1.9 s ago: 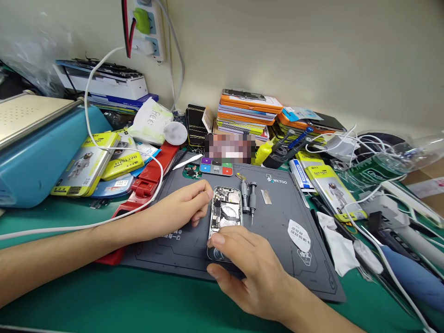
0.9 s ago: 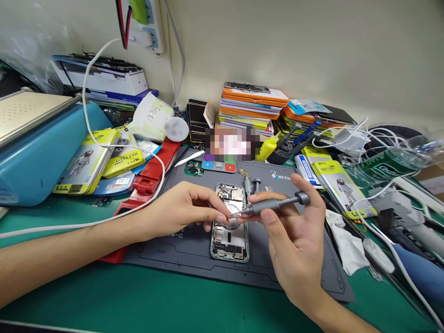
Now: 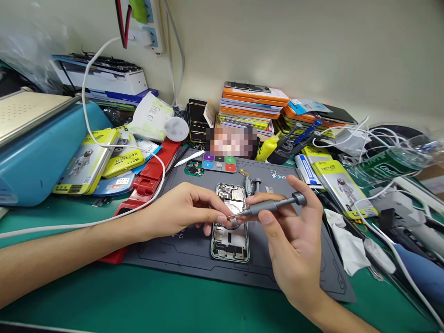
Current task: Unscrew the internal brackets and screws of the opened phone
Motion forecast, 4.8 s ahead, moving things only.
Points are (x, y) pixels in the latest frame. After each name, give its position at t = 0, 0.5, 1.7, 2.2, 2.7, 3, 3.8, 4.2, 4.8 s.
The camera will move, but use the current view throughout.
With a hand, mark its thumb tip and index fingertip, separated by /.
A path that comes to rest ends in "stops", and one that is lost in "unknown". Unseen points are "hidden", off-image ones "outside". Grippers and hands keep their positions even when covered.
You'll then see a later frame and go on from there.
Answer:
gray precision screwdriver: (268, 206) (265, 206) (258, 203) (265, 202) (250, 237) (243, 237) (232, 244) (230, 245) (224, 255)
left hand: (230, 219)/(231, 220) (229, 220)/(231, 223) (228, 225)/(232, 224) (228, 217)/(232, 222) (220, 193)/(213, 207) (221, 197)/(215, 211) (218, 199)/(217, 213) (219, 199)/(216, 214) (214, 179)/(212, 196)
right hand: (266, 210)/(287, 180) (264, 207)/(280, 177) (259, 201)/(269, 175) (274, 198)/(278, 174) (243, 243)/(251, 216) (241, 246)/(245, 217) (235, 252)/(228, 225) (232, 253)/(225, 225) (242, 261)/(218, 234)

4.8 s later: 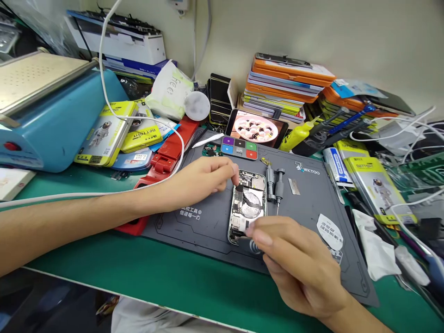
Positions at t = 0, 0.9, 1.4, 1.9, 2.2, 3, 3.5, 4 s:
gray precision screwdriver: (255, 246) (257, 246) (253, 246) hidden hidden (305, 198) (297, 198) (295, 197)
left hand: (240, 164)/(234, 183) (221, 172)/(222, 174) (217, 173)/(215, 174) (211, 171)/(213, 177) (222, 172)/(220, 174) (261, 214)/(250, 219) (258, 208)/(249, 218) (255, 216)/(249, 213)
right hand: (270, 254)/(255, 224) (272, 252)/(253, 230) (265, 253)/(247, 231) (258, 256)/(243, 241) (255, 255)/(242, 241) (304, 198)/(326, 180) (295, 200)/(316, 180) (294, 199)/(312, 178)

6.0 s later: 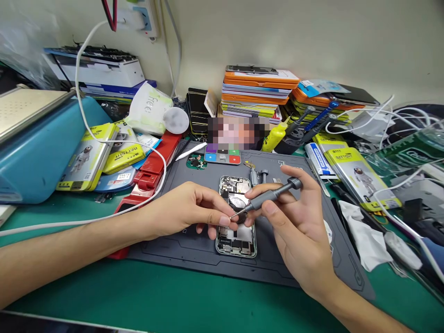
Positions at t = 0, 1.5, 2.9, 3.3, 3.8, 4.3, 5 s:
gray precision screwdriver: (268, 196) (274, 193) (267, 193) (264, 194) (265, 190) (299, 210) (286, 258)
left hand: (238, 223)/(236, 222) (233, 208)/(237, 210) (233, 214)/(244, 216) (232, 213)/(243, 218) (230, 203)/(240, 206) (226, 206)/(225, 214) (224, 215)/(219, 223)
right hand: (267, 197)/(282, 169) (270, 194)/(291, 180) (268, 189)/(276, 170) (267, 190)/(274, 169) (268, 184)/(273, 165) (297, 209)/(322, 179) (279, 260)/(286, 238)

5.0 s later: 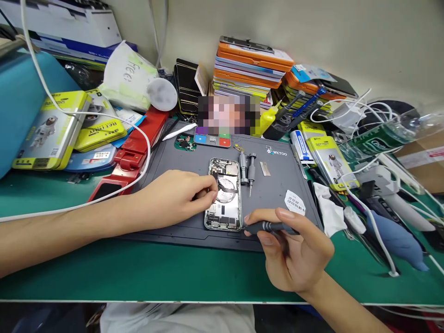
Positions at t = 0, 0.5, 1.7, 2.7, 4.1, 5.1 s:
left hand: (213, 194)/(208, 201) (212, 194)/(207, 202) (211, 194)/(207, 202) (210, 195)/(206, 202) (211, 195)/(208, 202) (221, 240)/(212, 211)
right hand: (262, 230)/(272, 209) (260, 228)/(270, 206) (260, 226)/(276, 201) (258, 225)/(275, 202) (274, 234)/(272, 212) (269, 223)/(261, 211)

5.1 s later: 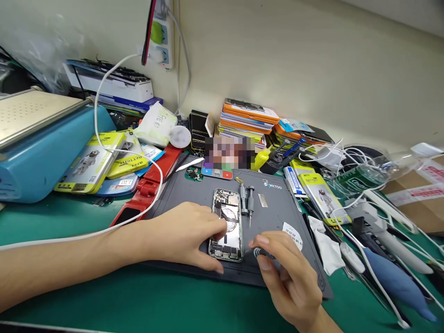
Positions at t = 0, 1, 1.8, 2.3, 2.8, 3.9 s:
gray precision screwdriver: (259, 252) (259, 251) (274, 245) (275, 239) (266, 243) (264, 215)
opened smartphone: (226, 225) (226, 225) (227, 225) (214, 226) (210, 216) (209, 224)
left hand: (223, 270)/(215, 240) (222, 263)/(225, 246) (224, 261)/(222, 250) (202, 260)/(192, 251) (210, 238)/(215, 220) (211, 237)/(219, 219)
right hand: (266, 252)/(257, 239) (260, 252)/(258, 237) (267, 241)/(280, 216) (273, 234)/(285, 209) (257, 244)/(261, 226) (257, 220)/(274, 194)

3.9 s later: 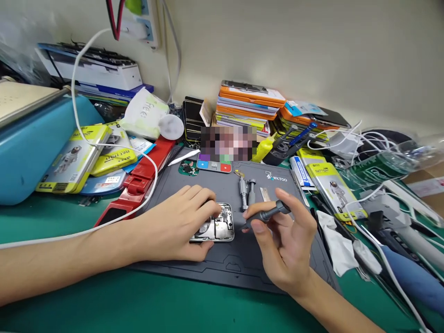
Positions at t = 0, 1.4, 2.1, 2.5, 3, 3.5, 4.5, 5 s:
gray precision screwdriver: (265, 215) (240, 217) (242, 216) (245, 217) (249, 212) (241, 214) (235, 219) (244, 219)
left hand: (207, 235)/(215, 216) (217, 246)/(221, 216) (214, 215)/(219, 216) (214, 218)/(216, 221) (217, 215)/(215, 218) (215, 206)/(210, 215) (219, 224)/(215, 224) (216, 225)/(217, 226)
right hand: (257, 219)/(277, 190) (241, 223)/(239, 200) (244, 228)/(246, 195) (243, 225)/(249, 195) (246, 218)/(255, 190) (241, 221)/(244, 193) (231, 229)/(235, 202) (240, 224)/(253, 199)

